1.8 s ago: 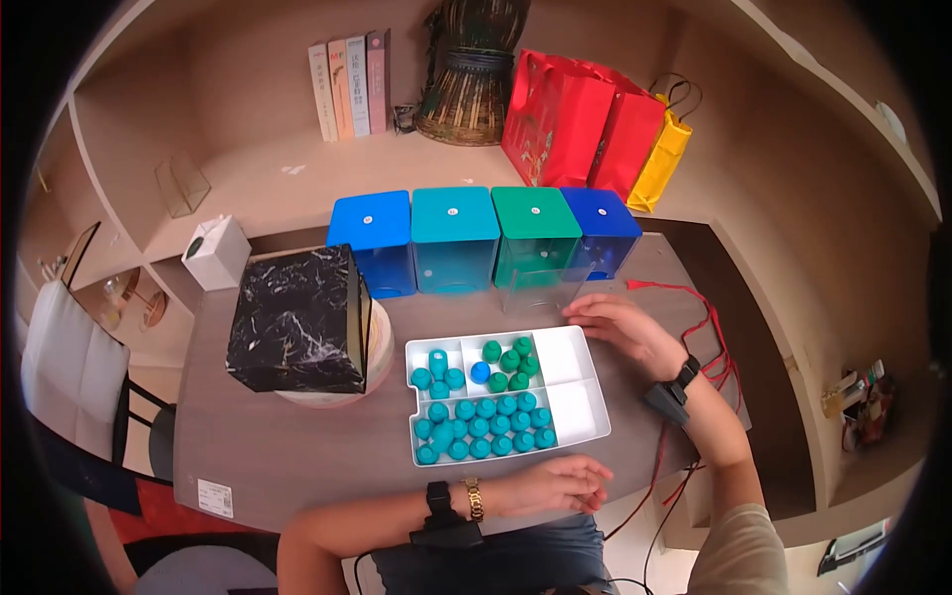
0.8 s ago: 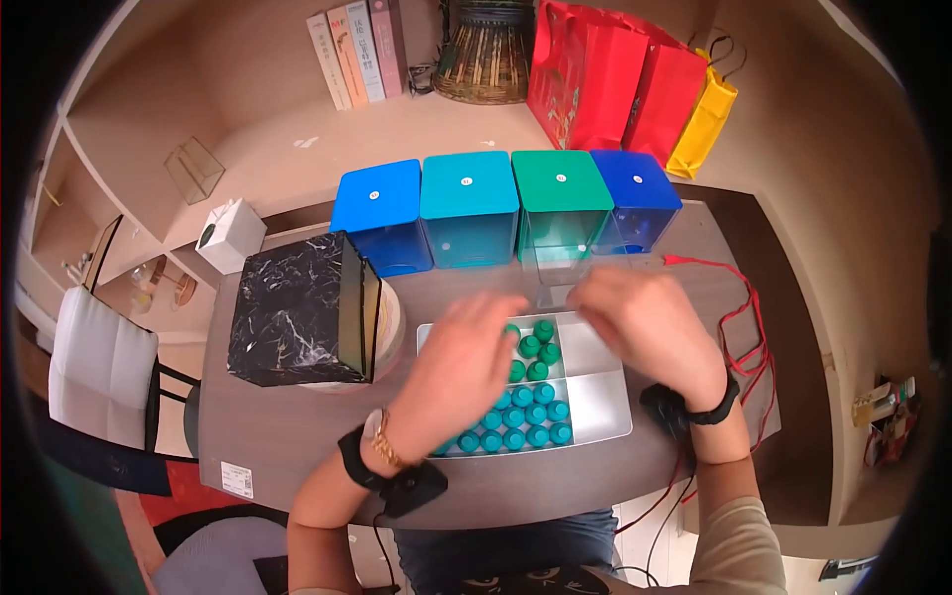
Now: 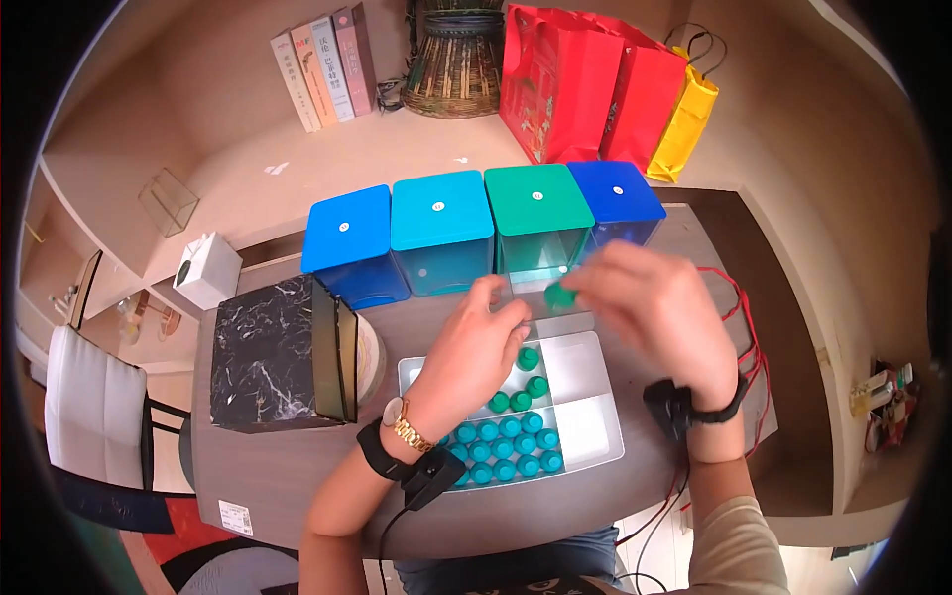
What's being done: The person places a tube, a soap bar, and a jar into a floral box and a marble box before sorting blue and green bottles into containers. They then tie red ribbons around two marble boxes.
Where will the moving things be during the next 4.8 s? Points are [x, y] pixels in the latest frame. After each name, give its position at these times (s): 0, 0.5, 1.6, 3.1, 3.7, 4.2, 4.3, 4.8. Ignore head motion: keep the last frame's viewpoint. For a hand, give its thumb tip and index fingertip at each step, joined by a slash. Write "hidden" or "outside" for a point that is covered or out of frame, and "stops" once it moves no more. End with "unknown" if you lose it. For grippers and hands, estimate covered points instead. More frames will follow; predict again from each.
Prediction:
clear drawer of green container: [544, 293] [544, 293] [561, 302] [658, 323] [641, 313] [628, 315] [626, 313] [635, 314]
left hand: [521, 332]/[522, 320] [528, 330]/[526, 324] [491, 371]/[491, 355] [585, 287]/[582, 270] [544, 358]/[544, 340] [522, 371]/[516, 362] [516, 373]/[514, 361] [523, 377]/[523, 362]
right hand: [596, 308]/[584, 292] [575, 300]/[565, 295] [588, 295]/[589, 281] [665, 296]/[672, 264] [669, 292]/[670, 250] [655, 298]/[663, 265] [655, 299]/[663, 266] [663, 299]/[662, 255]

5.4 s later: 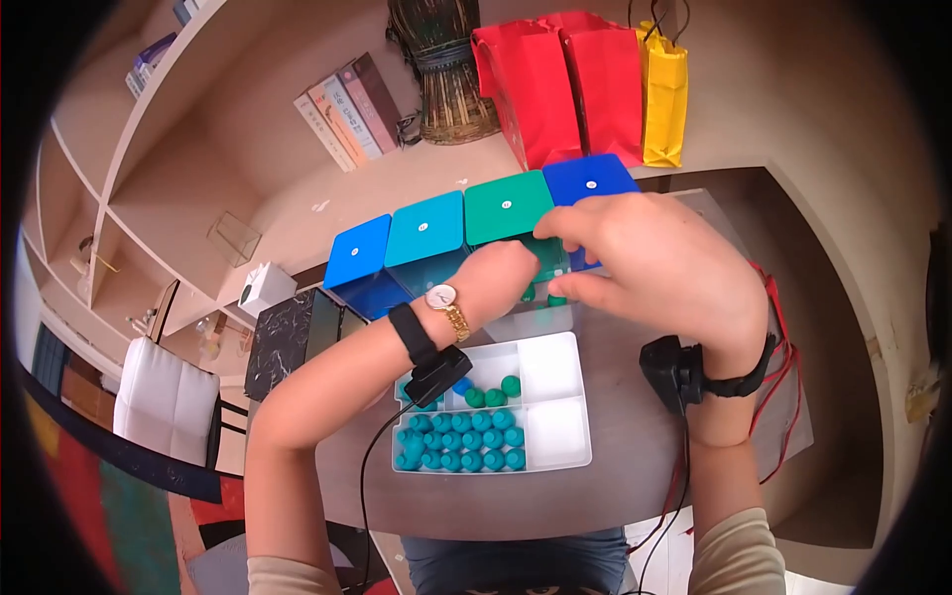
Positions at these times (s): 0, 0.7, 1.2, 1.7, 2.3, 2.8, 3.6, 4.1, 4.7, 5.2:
clear drawer of green container: [533, 303] [527, 305] [509, 303] [511, 302] [516, 308] [520, 306] [506, 307] [515, 304] [523, 304] [514, 307]
small green bottle: [512, 385] [512, 385] [511, 385] [499, 373] [521, 292] [540, 289] hidden hidden hidden hidden
left hand: [524, 283]/[524, 280] [535, 289]/[541, 272] [503, 385]/[499, 374] [492, 376]/[494, 362] [508, 288]/[510, 282] [534, 287]/[533, 284] [480, 383]/[482, 370] [504, 276]/[509, 272] [520, 279]/[517, 278] [467, 396]/[456, 383]
right hand: [569, 281]/[573, 246] [563, 290]/[561, 253] [559, 290]/[544, 245] [558, 291]/[547, 248] [560, 295]/[542, 250] [559, 299]/[549, 256] [526, 307]/[516, 274] [555, 277]/[552, 238] [556, 278]/[548, 237] [552, 287]/[538, 243]

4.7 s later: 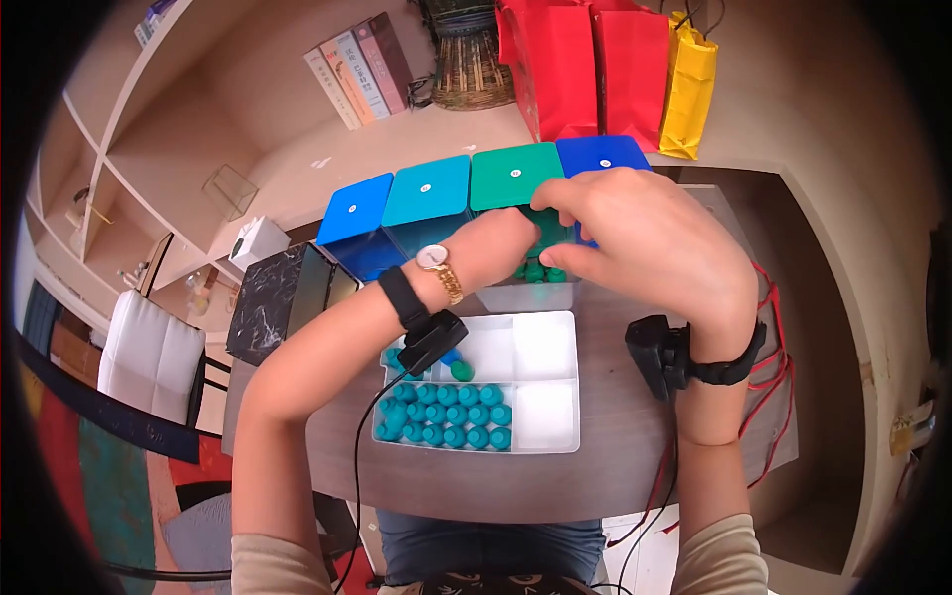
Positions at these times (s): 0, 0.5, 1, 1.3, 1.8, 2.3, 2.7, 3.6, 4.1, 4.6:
clear drawer of green container: [527, 277] [527, 273] [529, 272] [528, 272] [522, 272] [522, 271] [525, 272] [531, 270] [537, 245] [541, 227]
small green bottle: [461, 370] [463, 372] [475, 289] [483, 372] [476, 347] [480, 347] [475, 289] hidden hidden hidden
left hand: [522, 251]/[518, 251] [456, 369]/[445, 355] [468, 272]/[468, 268] [491, 277]/[488, 272] [458, 364]/[465, 347] [476, 349]/[479, 333] [457, 289]/[471, 273] [500, 279]/[505, 268] [526, 550]/[529, 542] [523, 522]/[529, 520]
right hand: [565, 252]/[561, 209] [560, 261]/[549, 213] [553, 263]/[557, 223] [561, 264]/[552, 216] [552, 270]/[549, 226] [552, 274]/[555, 234] [549, 272]/[553, 231] [552, 293]/[519, 223] [547, 280]/[501, 199] [533, 224]/[499, 181]

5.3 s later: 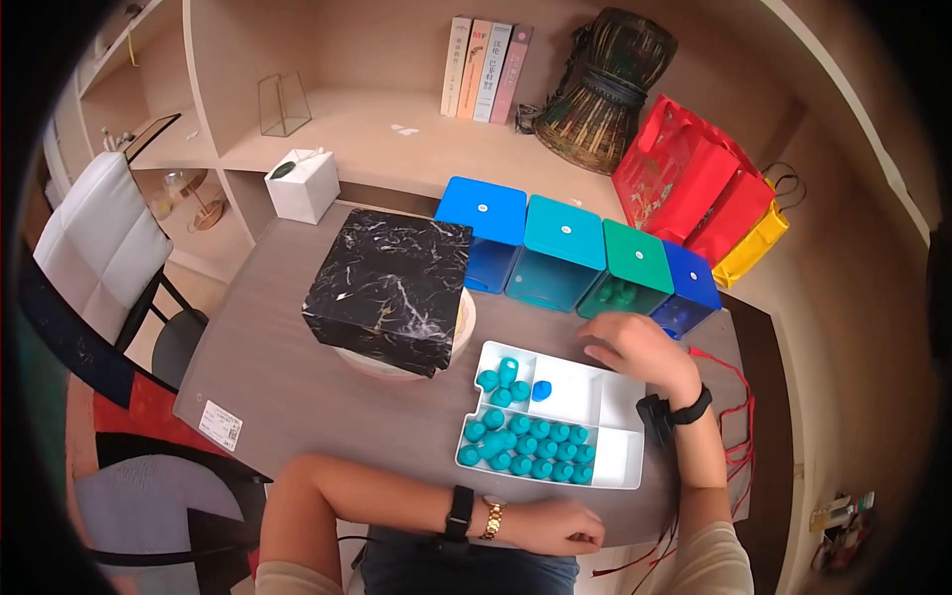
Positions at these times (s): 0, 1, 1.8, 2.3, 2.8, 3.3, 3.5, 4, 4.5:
white compartment tray: [553, 418] [552, 448] [546, 456] [523, 503] [503, 502] [519, 479] [525, 456] [481, 445] [471, 448]
black marble box: [390, 289] [390, 289] [390, 289] [390, 289] [611, 343] [700, 363] [712, 369] stops
round white tub: [443, 339] [443, 339] [443, 339] [443, 339] [531, 373] [633, 382] [646, 383] stops
left hand: [592, 551]/[589, 549] [567, 357]/[544, 313] [414, 411]/[397, 361] [296, 269]/[348, 266] [497, 347]/[522, 331] [647, 351]/[638, 333] [662, 344]/[653, 334] [431, 266]/[458, 276] [426, 268]/[459, 276]
right hand: [588, 355]/[585, 340] [590, 405]/[561, 389] [584, 408]/[549, 395] [569, 454]/[539, 440] [556, 458]/[550, 454] [572, 438]/[568, 432] [579, 417]/[569, 407] [521, 389]/[512, 373] [573, 311]/[549, 300]

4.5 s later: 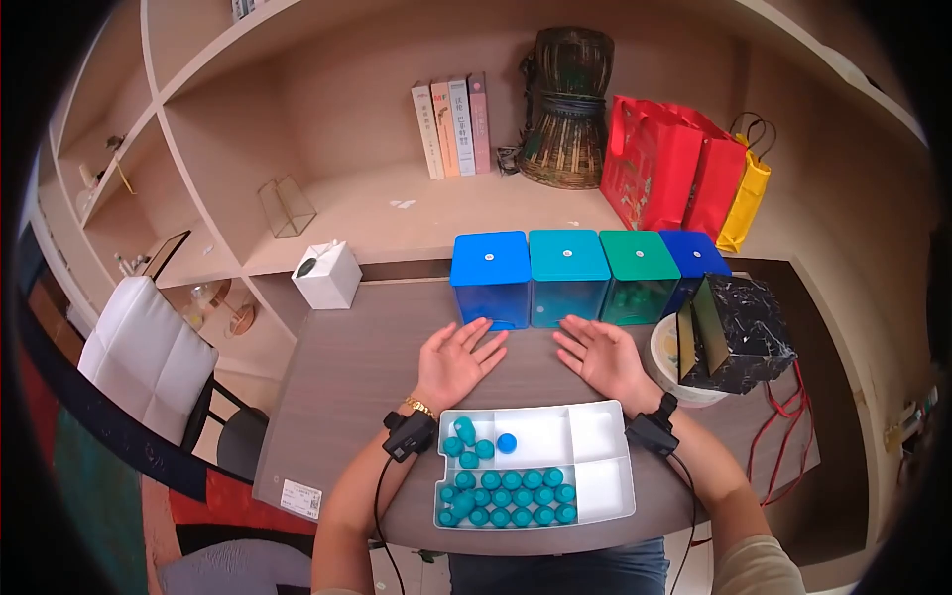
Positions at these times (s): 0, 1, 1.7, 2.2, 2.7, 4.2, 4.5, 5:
clear drawer of blue container: [492, 303] [489, 328] [489, 329] [482, 341] [486, 346] [491, 351] [484, 349] [482, 321]
clear drawer of teal container: [567, 302] [571, 325] [569, 329] [571, 341] stops
small blue bottle: [506, 443] [506, 443] [506, 443] [506, 443] [516, 446] [472, 327] [474, 319] [478, 305]
left hand: [453, 322]/[484, 321] [441, 344]/[433, 319] [462, 339]/[457, 326] [448, 349]/[445, 323] [428, 334]/[450, 328] [477, 367]/[456, 330] stops
right hand: [592, 323]/[569, 320] [598, 375]/[584, 364] [589, 336]/[584, 334] [555, 413]/[535, 401] [527, 446]/[527, 437] [486, 338]/[489, 328] [468, 349]/[464, 309] [500, 327]/[476, 267]

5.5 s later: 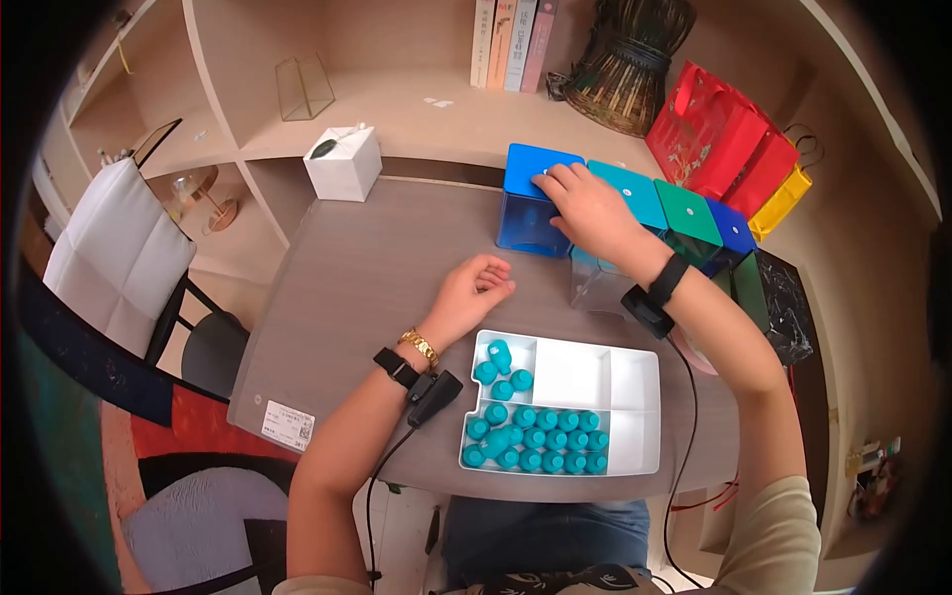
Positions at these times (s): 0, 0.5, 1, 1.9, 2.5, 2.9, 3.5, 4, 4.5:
white compartment tray: [562, 406] [562, 406] [562, 406] [592, 428] stops
small teal bottle: [522, 381] [522, 381] [522, 381] [636, 287] [591, 275] stops
small teal bottle: [500, 356] [500, 356] [500, 356] [500, 356] [500, 356] [500, 356] [563, 322] [622, 289] [607, 273]
left hand: [511, 287]/[507, 270] [520, 300]/[518, 299] [539, 344]/[538, 344] [559, 360]/[558, 355] [560, 360]/[558, 355] [559, 361]/[557, 354] [551, 342]/[553, 343] stops
right hand: [556, 223]/[542, 184] [636, 300]/[640, 294] [644, 321]/[643, 305] [662, 301]/[657, 281] [606, 280]/[595, 268] [630, 275]/[618, 264] [547, 391]/[535, 380] [638, 279]/[635, 271] [613, 272]/[612, 263]

